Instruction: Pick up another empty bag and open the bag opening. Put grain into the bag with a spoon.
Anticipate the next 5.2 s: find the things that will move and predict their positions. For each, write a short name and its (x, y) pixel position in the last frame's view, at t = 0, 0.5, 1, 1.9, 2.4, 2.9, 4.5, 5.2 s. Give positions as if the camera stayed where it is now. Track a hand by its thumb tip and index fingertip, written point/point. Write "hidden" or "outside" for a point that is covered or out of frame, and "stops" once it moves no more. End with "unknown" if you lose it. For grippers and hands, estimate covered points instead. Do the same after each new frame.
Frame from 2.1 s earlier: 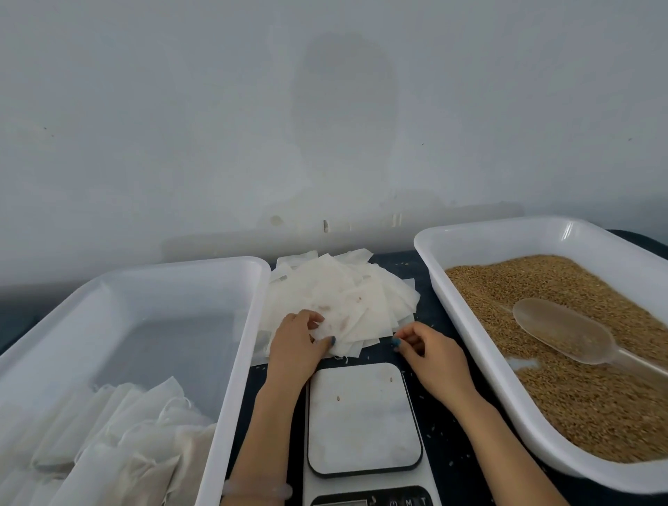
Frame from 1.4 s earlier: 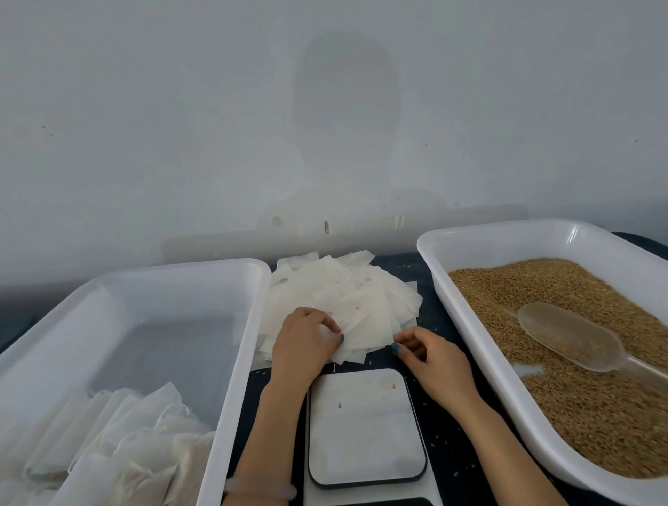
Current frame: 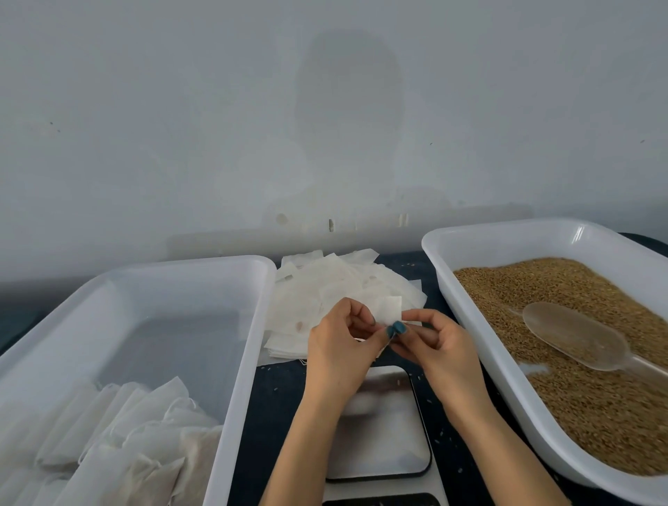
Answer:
clear plastic scoop: (591, 342) (591, 342) (591, 342) (591, 342) hidden hidden (542, 329) (524, 309)
white drawstring bag: (382, 316) (390, 331) (381, 328) (372, 343) hidden hidden (414, 342) (420, 344)
left hand: (388, 330)/(372, 324) (377, 318)/(370, 314) (371, 312)/(365, 313) (403, 360)/(383, 350) unknown
right hand: (398, 325)/(399, 317) (409, 330)/(405, 325) (382, 341)/(386, 341) (408, 323)/(397, 329) unknown

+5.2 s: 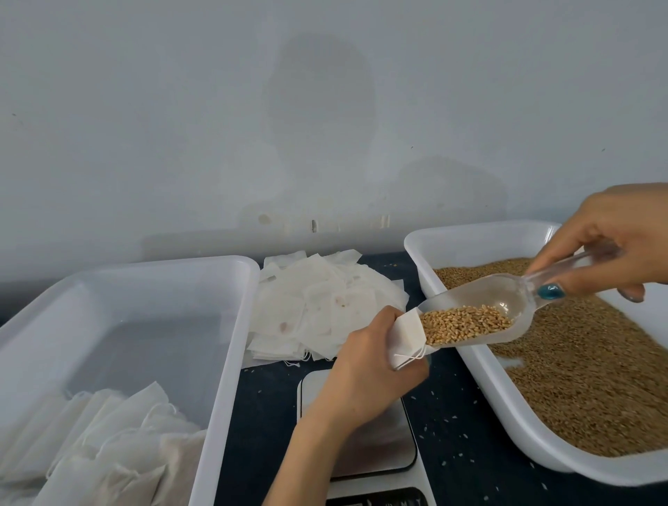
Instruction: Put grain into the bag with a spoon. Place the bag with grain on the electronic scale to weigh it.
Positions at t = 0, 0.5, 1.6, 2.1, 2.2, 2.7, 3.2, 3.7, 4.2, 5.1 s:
clear plastic scoop: (503, 305) (506, 300) (516, 311) (537, 314) (540, 315) (552, 317) (550, 346) stops
white drawstring bag: (405, 341) (403, 339) (404, 344) (401, 337) (399, 333) (351, 324) (352, 326) (364, 365) (356, 390) (352, 393)
left hand: (428, 360)/(413, 327) (429, 355)/(413, 321) (431, 362)/(416, 328) (432, 354)/(419, 332) (428, 345)/(417, 334) (359, 293)/(378, 299) (354, 288)/(387, 292) (364, 337)/(376, 318) (340, 348)/(344, 334) (321, 343)/(320, 332)
right hand: (557, 256)/(500, 272) (568, 243)/(503, 261) (583, 276)/(524, 277) unknown

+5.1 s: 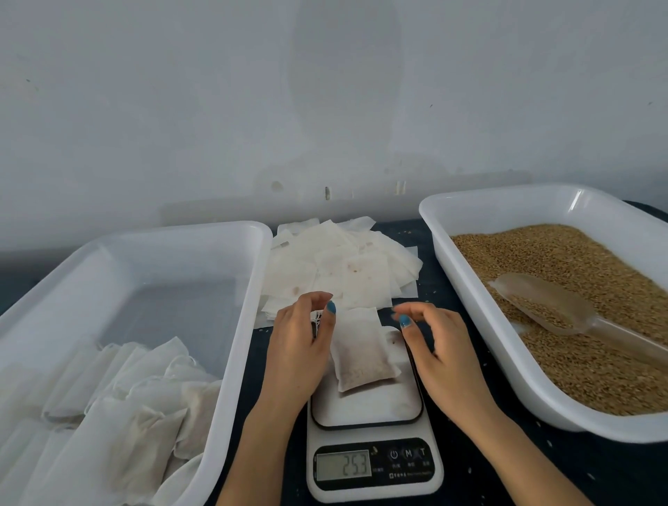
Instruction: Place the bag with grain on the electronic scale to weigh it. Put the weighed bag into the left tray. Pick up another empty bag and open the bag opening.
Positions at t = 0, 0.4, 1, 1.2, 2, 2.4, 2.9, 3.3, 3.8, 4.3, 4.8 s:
white drawstring bag: (361, 352) (361, 352) (362, 328) (309, 316) (201, 320) (166, 301) (132, 360) stops
white drawstring bag: hidden hidden hidden hidden hidden hidden hidden hidden (329, 284) (319, 285) (303, 279)
left hand: (331, 304)/(331, 295) (329, 313)/(331, 305) (348, 300)/(347, 300) (287, 286)/(280, 289) (184, 307)/(196, 308) (133, 318)/(145, 303) (85, 338)/(59, 366) (113, 302)/(102, 287) (347, 298)/(342, 280) (319, 282)/(318, 277) (293, 278)/(296, 267)
right hand: (405, 327)/(392, 310) (398, 328)/(391, 310) (367, 318)/(364, 322) (309, 292)/(329, 308) (205, 289)/(205, 297) (179, 297)/(181, 268) (187, 316)/(178, 279) (221, 345)/(192, 315) (416, 303)/(410, 298) (401, 313)/(398, 306) (406, 309)/(403, 302)

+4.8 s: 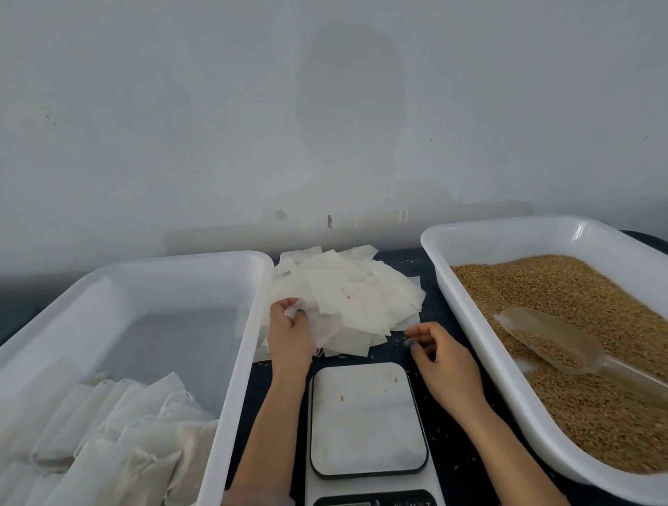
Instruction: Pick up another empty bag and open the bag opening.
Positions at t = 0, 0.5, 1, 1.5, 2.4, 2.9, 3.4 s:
white drawstring bag: (305, 311) (317, 292) (370, 329) (372, 328) (378, 332) (383, 334) hidden
left hand: (295, 309)/(297, 299) (292, 298)/(313, 276) (341, 326)/(367, 314) (362, 307)/(354, 291) (384, 349)/(366, 326) (392, 340)/(374, 319) unknown
right hand: (410, 343)/(406, 335) (418, 337)/(413, 322) (403, 330)/(399, 306) (390, 342)/(426, 349) (375, 343)/(384, 339) (381, 341)/(387, 338) unknown

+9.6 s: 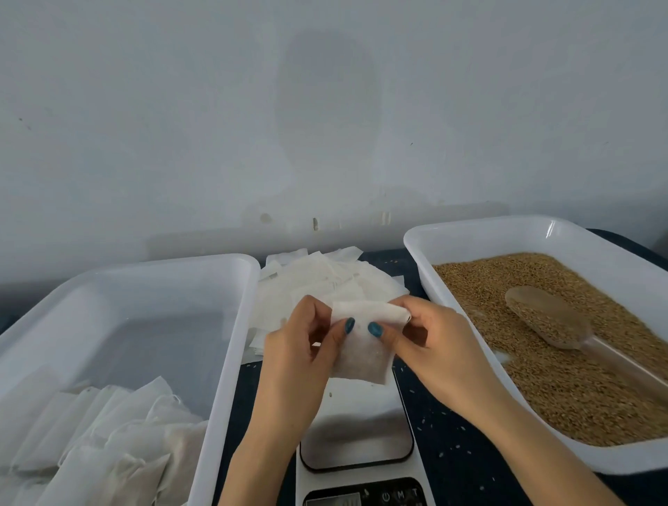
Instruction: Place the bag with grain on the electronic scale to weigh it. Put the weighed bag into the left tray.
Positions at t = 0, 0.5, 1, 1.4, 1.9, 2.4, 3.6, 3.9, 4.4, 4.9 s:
white drawstring bag: (365, 340) (356, 384) (355, 383) (355, 383) (355, 383) (355, 389) (106, 406) (101, 411) (93, 419) (93, 419)
white drawstring bag: hidden hidden hidden hidden hidden hidden (345, 317) (345, 317) (348, 316) (354, 331)
left hand: (344, 322)/(332, 337) (338, 357)/(331, 350) (332, 352)/(324, 333) (331, 351)/(323, 333) (330, 350)/(322, 332) (352, 362)/(354, 356) (102, 396)/(90, 403) (153, 355)/(148, 332) (336, 339)/(337, 329) (359, 342)/(356, 317)
right hand: (370, 328)/(371, 320) (363, 357)/(362, 353) (375, 352)/(370, 326) (376, 351)/(371, 326) (376, 350)/(372, 325) (367, 360)/(366, 356) (133, 426)/(147, 408) (167, 360)/(144, 366) (351, 316)/(376, 310) (362, 317)/(383, 342)

